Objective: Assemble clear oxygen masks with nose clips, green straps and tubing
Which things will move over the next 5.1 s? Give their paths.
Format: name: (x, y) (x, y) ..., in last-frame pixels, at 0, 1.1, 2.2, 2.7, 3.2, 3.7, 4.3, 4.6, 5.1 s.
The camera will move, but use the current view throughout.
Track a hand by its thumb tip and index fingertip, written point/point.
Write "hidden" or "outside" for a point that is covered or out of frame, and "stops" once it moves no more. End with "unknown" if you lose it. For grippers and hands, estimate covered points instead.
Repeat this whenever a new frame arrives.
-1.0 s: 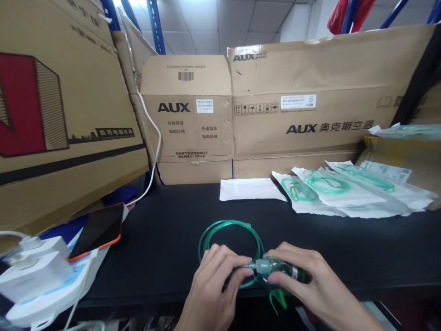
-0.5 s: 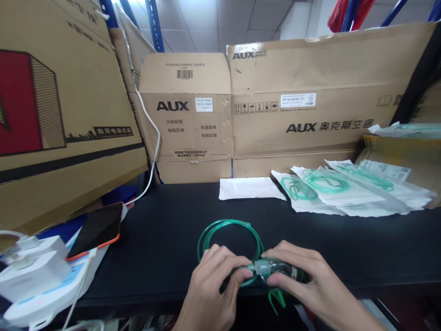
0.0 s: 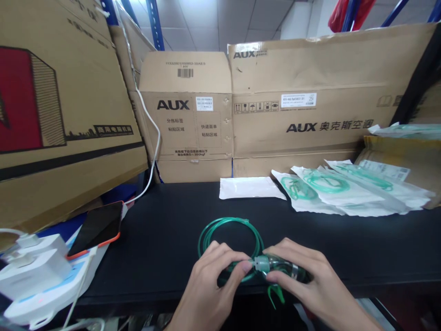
right hand: (266, 275)/(262, 262) (266, 271)/(264, 267) (266, 277)/(265, 271) (268, 275)/(262, 264) (266, 277)/(259, 264) (261, 274)/(256, 266) (265, 271)/(262, 266) stops

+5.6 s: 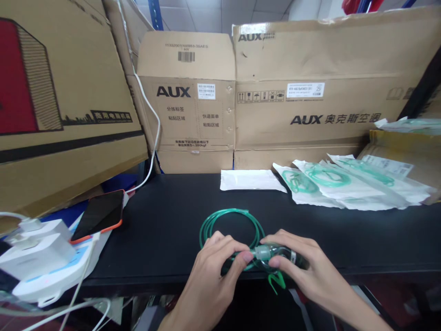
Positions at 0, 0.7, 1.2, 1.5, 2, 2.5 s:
clear oxygen mask with green strap: (278, 255) (283, 253) (277, 215) (272, 223) (281, 218) (288, 220)
coiled green tubing: (232, 235) (232, 238) (248, 248) (247, 248) (252, 254) (252, 253)
left hand: (246, 251)/(251, 263) (253, 262)/(258, 250) (233, 276)/(245, 278) (242, 283)/(247, 284) (258, 201)/(274, 192) (234, 185)/(238, 187)
right hand: (266, 258)/(260, 250) (270, 257)/(266, 251) (300, 238)/(264, 227) (281, 252)/(265, 239) (285, 248)/(271, 238) (286, 240)/(275, 234)

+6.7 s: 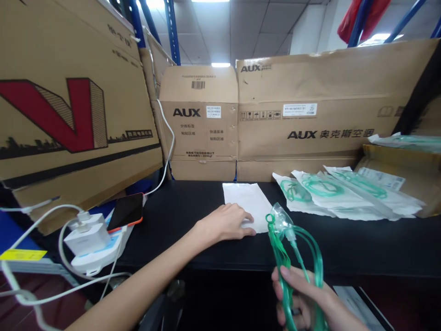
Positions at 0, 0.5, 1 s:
clear oxygen mask with green strap: (280, 221) (271, 222) (262, 229)
coiled green tubing: (299, 271) (293, 270) (284, 271)
left hand: (253, 232)/(253, 222) (251, 221)/(248, 229) (251, 214)/(257, 220)
right hand: (276, 264)/(272, 279) (272, 274)/(268, 297) (261, 268)/(263, 288)

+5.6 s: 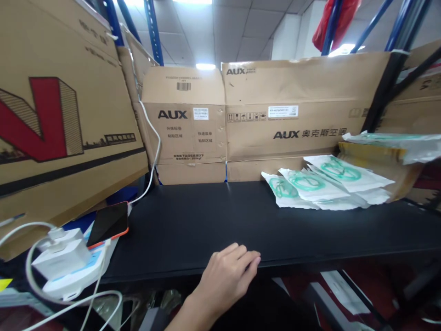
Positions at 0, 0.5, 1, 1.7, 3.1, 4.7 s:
white packaging pouch: (310, 184) (310, 184) (310, 184) (273, 214) (277, 227) (245, 189)
clear oxygen mask with nose clip: hidden hidden hidden (267, 205) (276, 221) (254, 224)
coiled green tubing: (307, 182) (307, 182) (307, 182) (265, 208) (272, 227) (247, 236)
left hand: (257, 259)/(259, 260) (257, 261)/(259, 262) (275, 212)/(268, 215) (266, 219)/(261, 234) (252, 215)/(250, 206) (251, 216)/(243, 224)

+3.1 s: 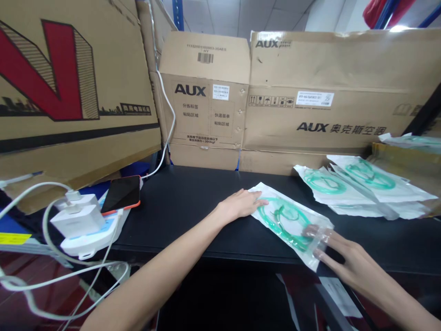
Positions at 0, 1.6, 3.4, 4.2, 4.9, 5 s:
white packaging pouch: (291, 223) (258, 178) stops
clear oxygen mask with nose clip: (289, 217) (269, 217) hidden (264, 245) stops
coiled green tubing: (287, 222) (267, 228) (201, 169) stops
left hand: (263, 206)/(261, 197) (266, 208)/(256, 215) (213, 191)/(220, 182) (245, 230)/(249, 238) (249, 236)/(256, 244) (248, 235)/(253, 244)
right hand: (313, 247)/(302, 236) (286, 230)/(271, 219) unknown

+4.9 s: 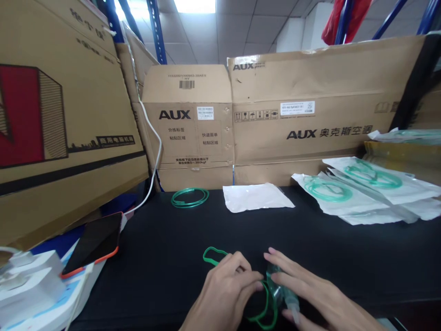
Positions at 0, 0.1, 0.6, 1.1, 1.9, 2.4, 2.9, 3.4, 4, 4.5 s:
clear oxygen mask with nose clip: (280, 286) (279, 288) (300, 271) (280, 256) (266, 267) (269, 268) (268, 272) (269, 272) (260, 271) (259, 271)
green elastic strap: (234, 268) (234, 268) (178, 258) (167, 253) stops
left hand: (257, 278)/(267, 286) (256, 276)/(263, 288) (188, 261)/(190, 270) (176, 251)/(182, 251) (248, 272)/(251, 264) (252, 280)/(264, 272) (249, 272)/(255, 270) (255, 283)/(264, 285) (254, 282)/(262, 285) (255, 285)/(266, 290)
right hand: (286, 308)/(263, 274) (283, 310)/(261, 280) (317, 291)/(294, 262) (292, 278)/(267, 260) (278, 281)/(264, 259) (273, 279)/(265, 253) (268, 278)/(257, 264) (269, 276)/(256, 263) (270, 281)/(252, 267) (271, 279)/(254, 262)

